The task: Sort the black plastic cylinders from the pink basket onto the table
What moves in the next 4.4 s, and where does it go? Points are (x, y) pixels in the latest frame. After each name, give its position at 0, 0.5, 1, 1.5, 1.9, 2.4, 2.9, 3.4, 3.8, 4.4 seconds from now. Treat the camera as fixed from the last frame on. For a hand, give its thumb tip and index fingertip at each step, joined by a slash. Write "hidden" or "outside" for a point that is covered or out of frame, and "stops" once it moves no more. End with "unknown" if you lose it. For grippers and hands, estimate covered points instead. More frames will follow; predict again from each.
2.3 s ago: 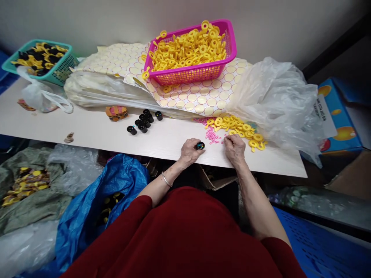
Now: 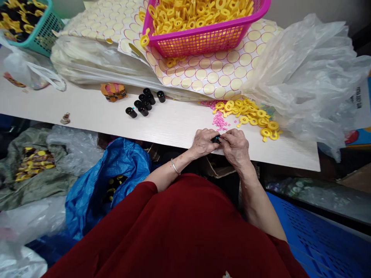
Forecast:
yellow plastic ring with stem: hidden hidden hidden hidden hidden hidden hidden hidden (231, 134) (220, 140)
right hand: (220, 137)/(217, 139) (227, 136)/(225, 138) (234, 144)/(231, 146) (232, 147)/(232, 147) (229, 140)/(226, 141) (220, 138)/(216, 141) (239, 121)/(241, 123) (238, 121)/(242, 121) (228, 135)/(230, 132) (218, 142)/(217, 138)

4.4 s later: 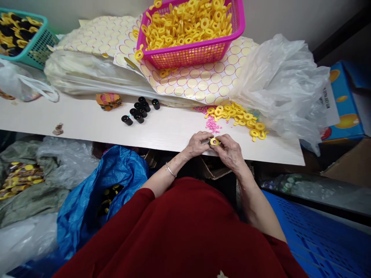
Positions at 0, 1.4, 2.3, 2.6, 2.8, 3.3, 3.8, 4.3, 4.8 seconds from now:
black plastic cylinder: (212, 144) (213, 145) (226, 166) (223, 167) (220, 167) (215, 168) (210, 170) (209, 174) (214, 169)
yellow plastic ring with stem: (214, 142) (215, 143) (227, 163) (228, 166) (221, 164) (218, 167) (213, 171) (211, 171) (216, 166)
left hand: (210, 145)/(215, 139) (218, 134)/(213, 141) (225, 163)/(223, 162) (226, 168)/(220, 167) (223, 168)/(220, 166) (203, 161)/(200, 155) (209, 174)/(214, 162) (209, 179)/(210, 167) (134, 119)/(128, 116)
right hand: (212, 144)/(212, 141) (214, 134)/(214, 140) (225, 167)/(221, 152) (223, 165)/(218, 157) (219, 165)/(215, 156) (213, 174)/(213, 159) (205, 177)/(205, 159) (207, 171)/(206, 162) (213, 166)/(216, 167)

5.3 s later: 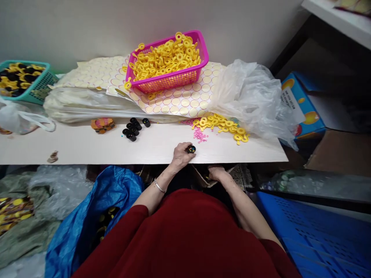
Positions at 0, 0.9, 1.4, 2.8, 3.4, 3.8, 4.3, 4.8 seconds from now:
black plastic cylinder: (191, 149) (201, 147) (201, 147) (203, 149) (203, 150) (202, 153) (202, 150) (206, 157)
yellow plastic ring with stem: hidden (239, 137) (230, 139) (210, 145) (206, 148) (204, 150) (203, 148) (207, 154)
left hand: (193, 153)/(193, 144) (202, 153)/(202, 145) (202, 153)/(203, 145) (205, 154)/(205, 148) (203, 146)/(205, 146) (204, 145)/(205, 146) (208, 151)/(206, 146) (211, 161)/(210, 153)
right hand: (204, 173)/(205, 169) (231, 137)/(239, 136) (227, 141)/(227, 144) (207, 147)/(208, 143) (202, 149)/(200, 147) (203, 141)/(203, 146) (203, 141)/(202, 146) (216, 162)/(210, 153)

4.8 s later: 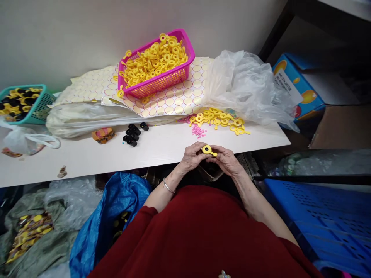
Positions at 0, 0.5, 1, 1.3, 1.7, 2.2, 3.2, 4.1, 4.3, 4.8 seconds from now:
black plastic cylinder: (206, 153) (210, 159) (213, 166) hidden hidden hidden hidden hidden hidden hidden
black plastic cylinder: (144, 127) (144, 127) (144, 127) (144, 127) (144, 127) (144, 127) (144, 127) (201, 143) stops
yellow plastic ring with stem: (207, 150) (217, 164) (216, 165) (215, 169) (213, 169) (212, 168) hidden hidden hidden hidden
left hand: (212, 156)/(210, 148) (220, 168)/(218, 167) (217, 171)/(218, 162) (219, 175)/(216, 170) (219, 177)/(219, 165) (220, 175)/(219, 166) (148, 129)/(143, 124) (205, 148)/(202, 140) (205, 148)/(203, 141) (206, 148)/(205, 141)
right hand: (216, 156)/(210, 148) (214, 166)/(211, 158) (212, 170)/(208, 158) (208, 169)/(206, 162) (210, 167)/(208, 161) (206, 169)/(204, 165) (202, 165)/(203, 162) (206, 130)/(204, 134) (207, 133)/(206, 135) (213, 143)/(211, 147)

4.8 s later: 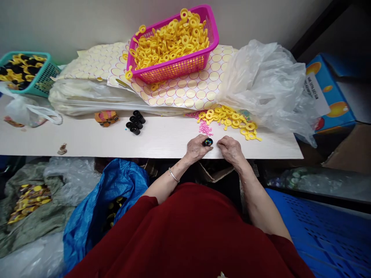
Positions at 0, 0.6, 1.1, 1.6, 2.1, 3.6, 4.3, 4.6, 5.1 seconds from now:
left hand: (211, 147)/(211, 140) (211, 147)/(211, 141) (211, 148)/(210, 140) (212, 148)/(212, 142) (203, 146)/(207, 143) (208, 147)/(210, 145) stops
right hand: (219, 143)/(216, 147) (222, 140)/(220, 142) (222, 140)/(221, 141) (219, 141)/(216, 144) (210, 139)/(209, 138) (210, 142)/(208, 144) (223, 136)/(222, 137) (240, 133)/(239, 137) (233, 136)/(234, 141)

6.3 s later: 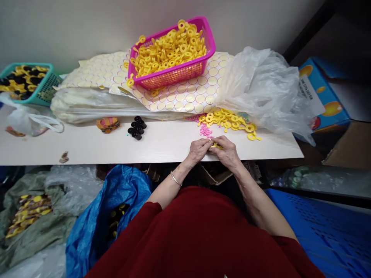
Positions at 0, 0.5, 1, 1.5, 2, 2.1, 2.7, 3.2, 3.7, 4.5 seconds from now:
black plastic cylinder: (211, 148) (213, 149) (217, 152) (222, 157) (233, 164) (233, 165) (231, 171) (222, 174) (217, 176) hidden
black plastic cylinder: (137, 136) (137, 136) (137, 136) (137, 136) (137, 136) (137, 136) (137, 136) (137, 136) (137, 136) (165, 139)
yellow plastic ring with stem: (214, 145) (213, 147) (213, 143) (225, 156) (236, 162) (236, 163) (234, 170) (226, 169) (217, 173) hidden
left hand: (211, 141)/(214, 144) (212, 141)/(213, 144) (216, 141)/(214, 142) (231, 162)/(225, 154) (243, 169)/(236, 163) (242, 169)/(237, 165) (238, 175)/(239, 169) (230, 176)/(230, 169) (177, 131)/(178, 127) (168, 142)/(163, 137)
right hand: (208, 147)/(208, 142) (213, 136)/(212, 143) (211, 135)/(212, 143) (241, 158)/(226, 151) (245, 167)/(232, 158) (245, 169)/(230, 158) (236, 170)/(230, 163) (224, 170)/(219, 165) (217, 175)/(215, 172) (247, 137)/(248, 136)

